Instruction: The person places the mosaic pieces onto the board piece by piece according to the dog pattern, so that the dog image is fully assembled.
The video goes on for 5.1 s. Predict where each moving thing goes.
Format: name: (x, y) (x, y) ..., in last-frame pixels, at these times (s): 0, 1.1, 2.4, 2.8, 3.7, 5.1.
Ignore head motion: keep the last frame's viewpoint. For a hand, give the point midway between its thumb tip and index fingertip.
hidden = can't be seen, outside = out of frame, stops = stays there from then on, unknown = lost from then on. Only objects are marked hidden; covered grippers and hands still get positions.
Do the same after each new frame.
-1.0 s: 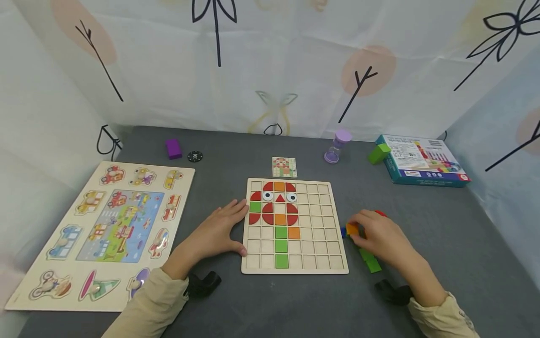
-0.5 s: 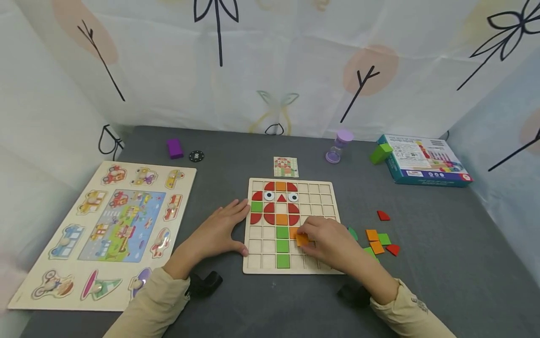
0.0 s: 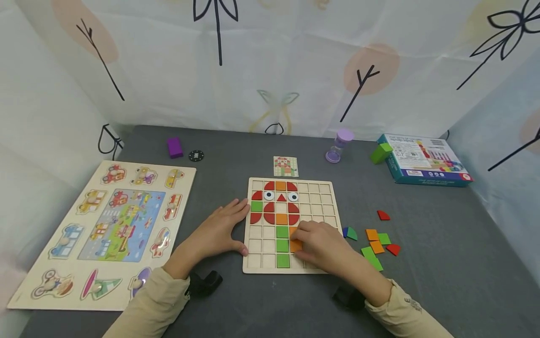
orange square tile: (372, 235) (372, 234) (308, 232) stops
orange square tile: (377, 248) (377, 248) (377, 248) (377, 248) (381, 246) (308, 246)
right hand: (288, 249) (363, 235) (302, 235) (313, 236) (373, 250) (301, 250)

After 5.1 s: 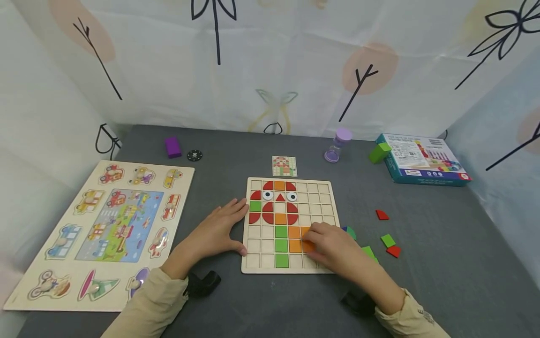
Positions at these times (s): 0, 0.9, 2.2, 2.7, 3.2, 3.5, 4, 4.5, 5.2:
dark green quarter-circle tile: (351, 232) (352, 233) (319, 231) stops
light green square tile: (388, 240) (388, 240) (388, 240) (388, 240) (388, 240) (388, 239) (369, 233) (325, 245) (322, 246)
right hand: (299, 249) (348, 237) (313, 235) (322, 238) (372, 237) (381, 237) (362, 236) (318, 250) (341, 245)

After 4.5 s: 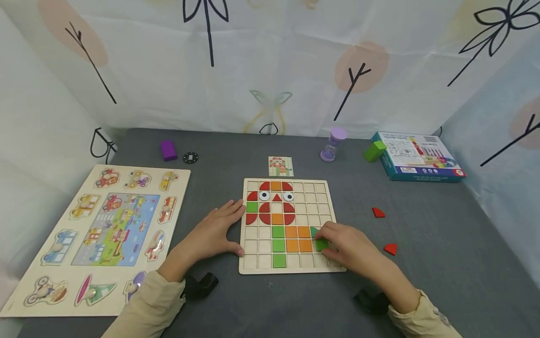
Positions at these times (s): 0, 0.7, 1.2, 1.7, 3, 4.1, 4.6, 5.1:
light green square tile: (364, 251) (364, 251) (364, 251) (360, 247) (321, 260) stops
red quarter-circle tile: (379, 213) (379, 213) (379, 213) (379, 213) (379, 213) (375, 212) (324, 196) (299, 196)
right hand: (314, 249) (337, 244) (357, 254) (353, 250) (325, 259) (369, 212) (317, 199) (292, 199)

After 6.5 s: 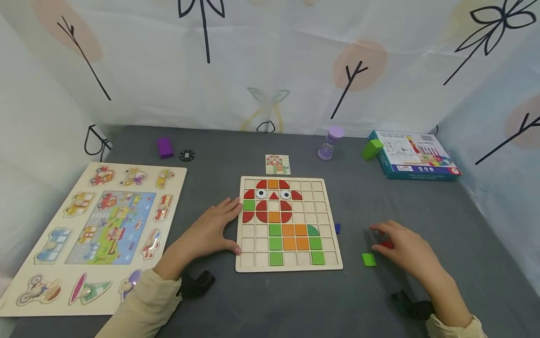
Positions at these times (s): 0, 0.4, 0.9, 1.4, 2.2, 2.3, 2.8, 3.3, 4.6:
light green square tile: (369, 259) (368, 259) (341, 229) (300, 204) stops
red quarter-circle tile: (387, 244) (387, 244) (387, 244) (387, 244) (387, 246) (387, 246) (387, 247) (384, 246) (336, 222)
right hand: (366, 240) (361, 261) (333, 233) (293, 207) (337, 215) (356, 222) (380, 250) (378, 250) (330, 226)

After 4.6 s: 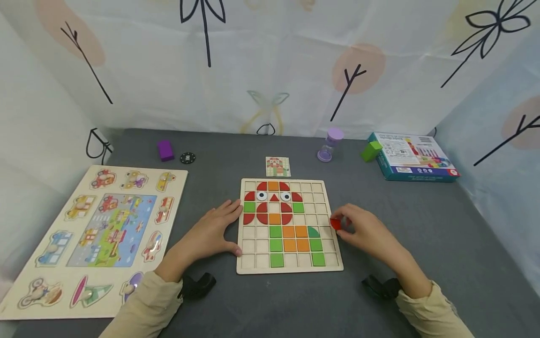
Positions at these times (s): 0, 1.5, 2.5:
red quarter-circle tile: (336, 223) (300, 219) (300, 219)

